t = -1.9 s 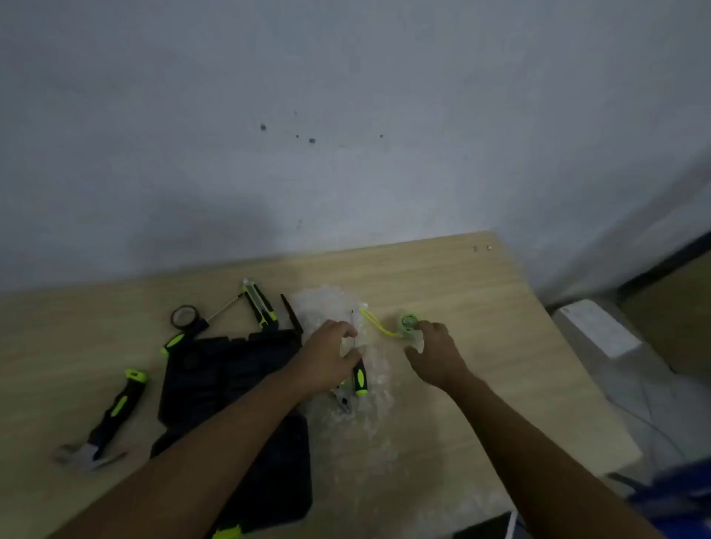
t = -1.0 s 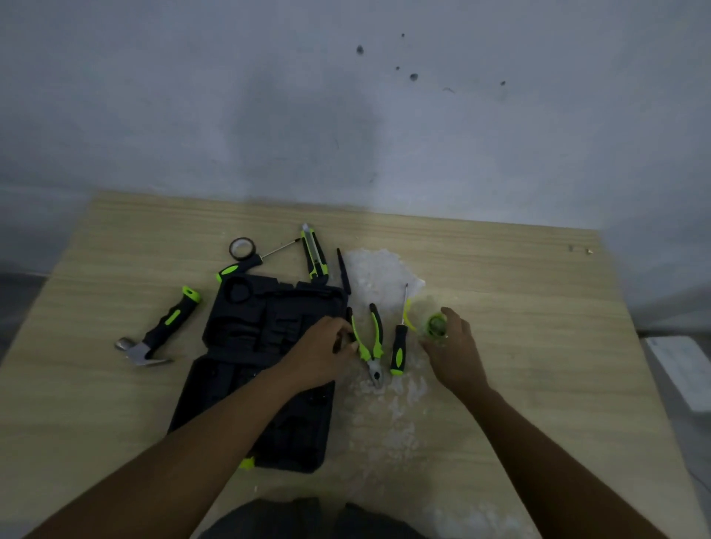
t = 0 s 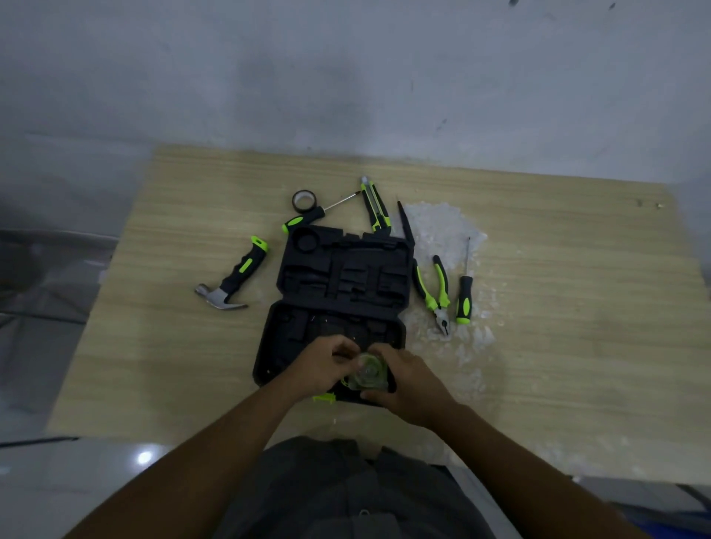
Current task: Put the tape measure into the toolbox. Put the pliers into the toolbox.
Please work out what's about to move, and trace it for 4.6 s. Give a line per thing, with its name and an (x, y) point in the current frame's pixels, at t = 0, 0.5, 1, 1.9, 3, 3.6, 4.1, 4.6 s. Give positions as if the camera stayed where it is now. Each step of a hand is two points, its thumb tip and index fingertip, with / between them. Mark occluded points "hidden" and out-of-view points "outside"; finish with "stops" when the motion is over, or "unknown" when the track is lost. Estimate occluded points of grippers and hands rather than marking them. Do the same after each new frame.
green and black pliers: (437, 299) (437, 299) (437, 299) (437, 299) (414, 297) (346, 339) (349, 334) (351, 334)
left hand: (366, 360)/(360, 352) (364, 371)/(368, 361) (363, 373)/(362, 362) (364, 376)/(359, 371) (339, 328)/(338, 326) (331, 342)/(327, 312) (337, 343)/(335, 311) (342, 337)/(340, 315)
right hand: (362, 394)/(367, 351) (366, 394)/(373, 350) (379, 376)/(377, 351) (375, 371)/(376, 357) (414, 317)/(412, 299) (372, 354)/(358, 329) (373, 339)/(373, 334) (374, 337)/(375, 339)

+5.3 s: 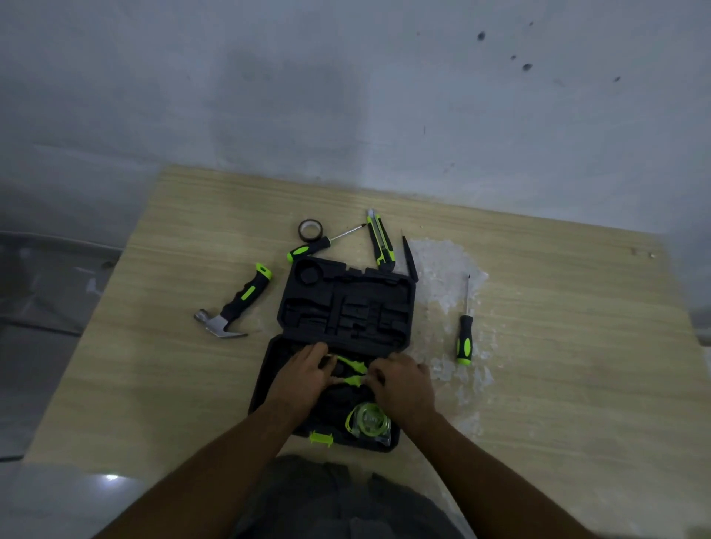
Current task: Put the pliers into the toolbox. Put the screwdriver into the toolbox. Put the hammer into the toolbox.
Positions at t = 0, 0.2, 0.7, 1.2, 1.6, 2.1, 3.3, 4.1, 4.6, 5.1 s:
green and black screwdriver: (465, 326) (465, 326) (465, 326) (465, 326) (454, 323) (381, 327) (359, 337) (355, 335) (343, 345) (343, 345)
left hand: (333, 374)/(328, 361) (309, 385)/(319, 365) (332, 375)/(319, 363) (349, 359)/(339, 336) (341, 360)/(326, 329) (334, 360)/(322, 340) (339, 357)/(333, 330) (341, 340)/(331, 341) (235, 322)/(224, 304) (232, 324)/(229, 312)
right hand: (366, 371)/(373, 373) (366, 385)/(367, 373) (358, 375)/(369, 378) (461, 346)/(479, 334) (453, 347)/(452, 340) (399, 343)/(392, 323) (378, 336)/(376, 334) (372, 330)/(377, 338) (312, 329)/(314, 335) (317, 341)/(318, 347)

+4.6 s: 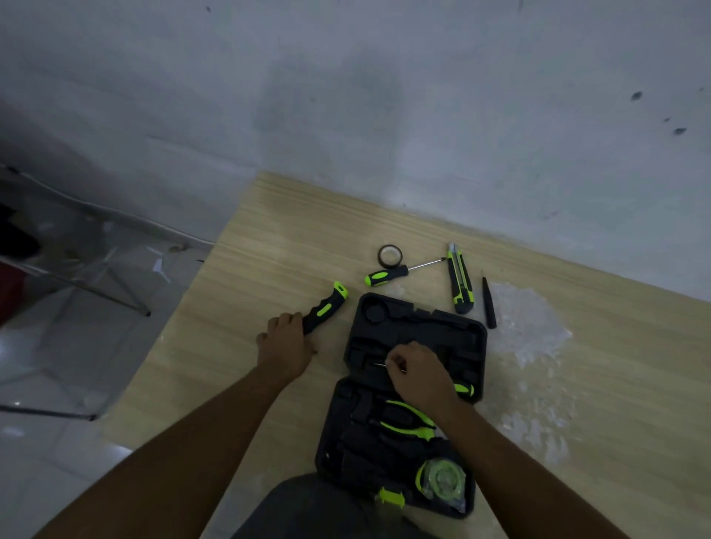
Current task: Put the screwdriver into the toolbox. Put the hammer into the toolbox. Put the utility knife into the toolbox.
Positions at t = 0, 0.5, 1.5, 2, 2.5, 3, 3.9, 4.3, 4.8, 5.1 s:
claw hammer: (312, 318) (316, 321) (369, 450) (370, 448) (377, 453) (369, 444) stops
left hand: (310, 336)/(301, 316) (306, 338)/(303, 325) (345, 438)/(366, 420) (349, 443)/(366, 427) (377, 453)/(368, 422) (359, 422)/(343, 389) (347, 428)/(343, 389) (356, 371)/(341, 354) (392, 307)/(382, 296) (414, 306)/(405, 295)
right hand: (388, 360)/(388, 366) (393, 374)/(392, 380) (403, 493)/(405, 469) (410, 474)/(404, 450) (413, 464)/(412, 453) (389, 467)/(417, 457) (387, 460)/(418, 472) (400, 433)/(422, 444) (463, 299)/(479, 293) (453, 297)/(475, 289)

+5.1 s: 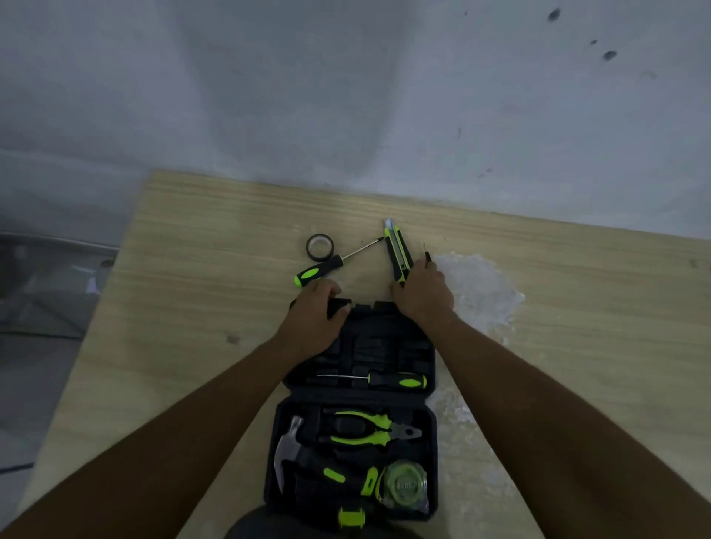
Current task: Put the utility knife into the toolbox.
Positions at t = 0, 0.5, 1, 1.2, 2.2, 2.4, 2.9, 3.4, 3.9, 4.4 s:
green and black utility knife: (399, 253) (393, 278) (377, 324) stops
black pen-shaped tester screwdriver: (428, 259) (428, 259) (428, 259) (428, 259) (428, 259) (428, 259) (436, 281) (381, 344) (380, 353) (380, 352)
left hand: (347, 306)/(338, 293) (343, 313)/(335, 298) (339, 350)/(343, 324) (350, 355)/(350, 323) (373, 361)/(349, 326) (364, 357)/(349, 328) (352, 359)/(343, 329) (344, 360)/(343, 333) (359, 384)/(359, 346) (355, 381)/(357, 346)
right hand: (394, 281)/(418, 267) (416, 310)/(423, 289) (413, 340)/(409, 310) (411, 339)/(408, 309) (404, 327)/(419, 328) (432, 302)/(436, 307) (448, 302)/(442, 295) (413, 354)/(409, 344) (403, 356)/(399, 347) (410, 365)/(402, 349)

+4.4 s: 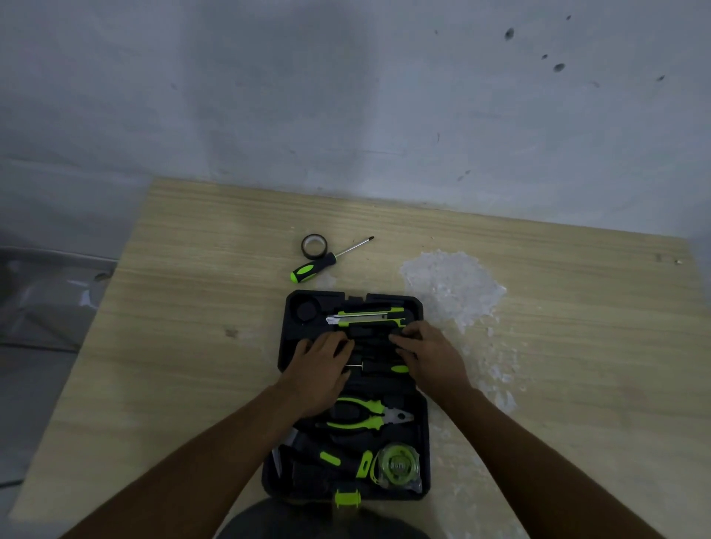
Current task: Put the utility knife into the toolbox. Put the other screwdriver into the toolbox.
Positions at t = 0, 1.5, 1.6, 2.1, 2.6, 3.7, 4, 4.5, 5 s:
green and black screwdriver: (325, 261) (325, 261) (325, 261) (325, 261) (325, 261) (328, 261) (327, 262) (320, 258) (325, 342)
left hand: (349, 368)/(351, 336) (349, 367)/(353, 334) (350, 365)/(354, 332) (343, 368)/(348, 337) (357, 337)/(349, 343) (313, 278)/(309, 265) (312, 277)/(311, 266) (303, 274)/(302, 272) (295, 354)/(301, 339)
right hand: (401, 353)/(393, 338) (390, 356)/(391, 339) (390, 352)/(392, 337) (391, 354)/(389, 339) (382, 348)/(387, 334) (368, 350)/(368, 343) (370, 344)/(374, 344) (370, 331)/(372, 337) (377, 346)/(371, 337)

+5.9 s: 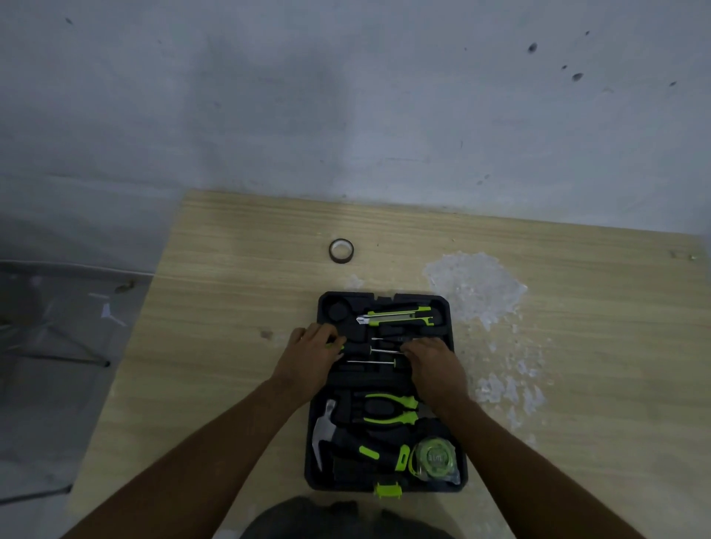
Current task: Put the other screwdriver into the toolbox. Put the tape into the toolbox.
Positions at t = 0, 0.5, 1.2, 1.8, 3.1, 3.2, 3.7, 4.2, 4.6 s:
roll of black tape: (341, 250) (341, 250) (341, 250) (341, 250) (344, 287) (342, 306) stops
left hand: (324, 373)/(332, 350) (320, 375)/(332, 354) (332, 344)/(334, 343) (357, 339)/(344, 347) (354, 297)/(342, 279) (351, 315)/(339, 289) (336, 319)/(333, 300) (331, 317)/(317, 304) (333, 310)/(320, 331)
right hand: (415, 360)/(403, 351) (413, 363)/(408, 355) (397, 346)/(402, 341) (396, 346)/(415, 345) (400, 318)/(417, 324) (389, 319)/(404, 323) (356, 337)/(347, 311) (388, 307)/(386, 303) (423, 305)/(438, 296)

